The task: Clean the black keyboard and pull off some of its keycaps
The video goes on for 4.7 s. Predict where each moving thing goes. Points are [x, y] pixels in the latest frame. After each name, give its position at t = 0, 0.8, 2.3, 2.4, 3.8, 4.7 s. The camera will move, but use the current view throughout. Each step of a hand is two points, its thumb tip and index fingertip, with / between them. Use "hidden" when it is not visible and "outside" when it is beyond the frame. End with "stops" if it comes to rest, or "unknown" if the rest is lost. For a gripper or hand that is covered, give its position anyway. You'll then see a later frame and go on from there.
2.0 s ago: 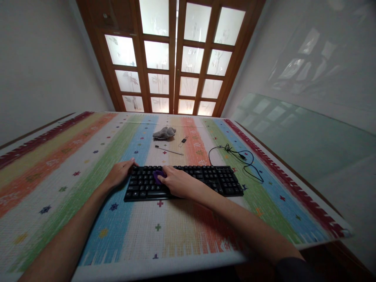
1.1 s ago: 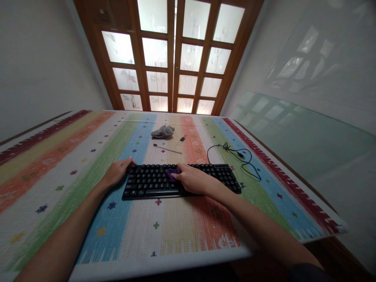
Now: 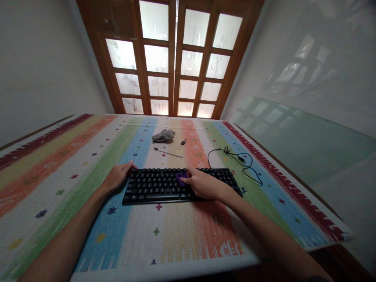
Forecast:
purple cleaning cloth: [181, 179] [186, 178] [203, 178] [204, 178] [140, 188] [150, 188]
right hand: [190, 184]/[181, 183] [194, 183]/[186, 184] [209, 182]/[201, 182] [210, 183]/[201, 183] [143, 189]/[143, 190] [156, 189]/[152, 188]

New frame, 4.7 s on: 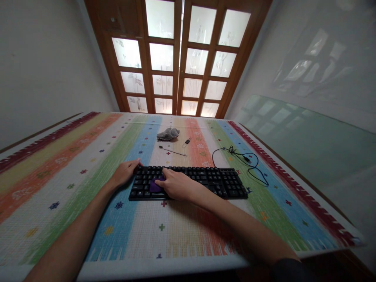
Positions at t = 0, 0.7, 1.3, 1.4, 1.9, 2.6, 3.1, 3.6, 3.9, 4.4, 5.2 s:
purple cleaning cloth: [156, 185] [157, 185] [162, 185] [162, 185] [164, 186] [171, 185] [176, 186] [179, 185] [182, 186] [186, 186] [191, 186]
right hand: [161, 186]/[157, 185] [164, 186]/[160, 185] [170, 186]/[164, 185] [170, 187]/[165, 185] [171, 187]/[168, 187] [179, 188]/[174, 185] [183, 188]/[177, 184] [186, 187]/[180, 183] [188, 186]/[183, 185] [194, 188]/[187, 185] [198, 187]/[193, 186]

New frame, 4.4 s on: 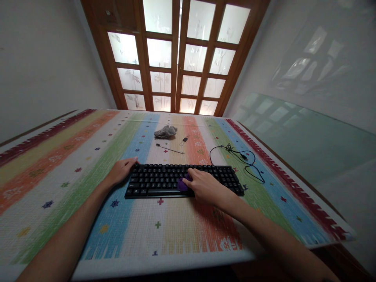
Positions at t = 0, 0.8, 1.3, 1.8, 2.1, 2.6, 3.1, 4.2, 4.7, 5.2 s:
purple cleaning cloth: [183, 184] [188, 184] [192, 183] [194, 183] [203, 183] [208, 182] [161, 178] [142, 184] [147, 185] [147, 185]
right hand: [190, 186]/[184, 182] [194, 184]/[189, 183] [199, 184]/[192, 182] [199, 183]/[194, 180] [207, 183]/[206, 184] [212, 181]/[210, 184] [168, 180]/[169, 179] [147, 191]/[148, 190] [152, 191]/[150, 189] [152, 189]/[153, 189]

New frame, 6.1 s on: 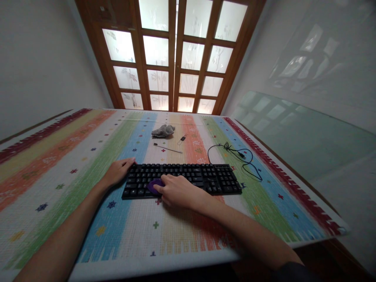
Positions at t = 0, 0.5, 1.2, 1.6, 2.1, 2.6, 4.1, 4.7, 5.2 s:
purple cleaning cloth: [154, 186] [158, 185] [164, 185] [168, 186] [173, 185] [174, 185] [184, 185] [186, 186] [189, 186]
right hand: [159, 195]/[157, 190] [165, 192]/[162, 190] [170, 190]/[167, 188] [174, 192]/[175, 192] [179, 192]/[177, 190] [181, 191]/[176, 186] [190, 192]/[188, 189] [192, 194]/[190, 192] [197, 193]/[189, 185]

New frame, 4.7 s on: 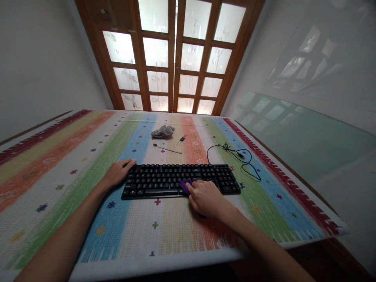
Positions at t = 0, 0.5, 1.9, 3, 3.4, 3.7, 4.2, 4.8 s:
purple cleaning cloth: [186, 186] [188, 186] [149, 192] [132, 198] [143, 199] [149, 198] [134, 189] [151, 192]
right hand: [191, 195]/[189, 192] [196, 193]/[188, 186] [156, 196]/[156, 196] [135, 205]/[135, 202] [146, 203]/[145, 200] [152, 203]/[150, 200] [138, 194]/[138, 195] [149, 209]/[140, 198]

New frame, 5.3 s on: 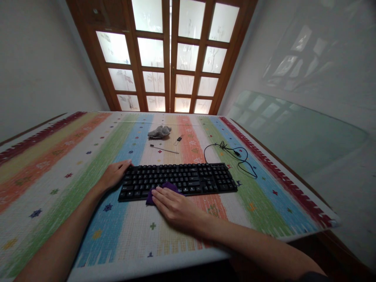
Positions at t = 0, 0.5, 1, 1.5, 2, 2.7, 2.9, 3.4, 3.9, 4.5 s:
purple cleaning cloth: [161, 193] [152, 190] [159, 192] [170, 192] [172, 189] [177, 189] [178, 192] [179, 200] [180, 185] [185, 188]
right hand: [162, 208]/[152, 199] [151, 200]/[147, 195] [159, 208]/[151, 199] [173, 210]/[164, 197] [179, 197]/[172, 191] [181, 204]/[170, 192] [182, 205]/[170, 195] [187, 202]/[175, 202] [191, 197]/[177, 183] [194, 200]/[180, 190]

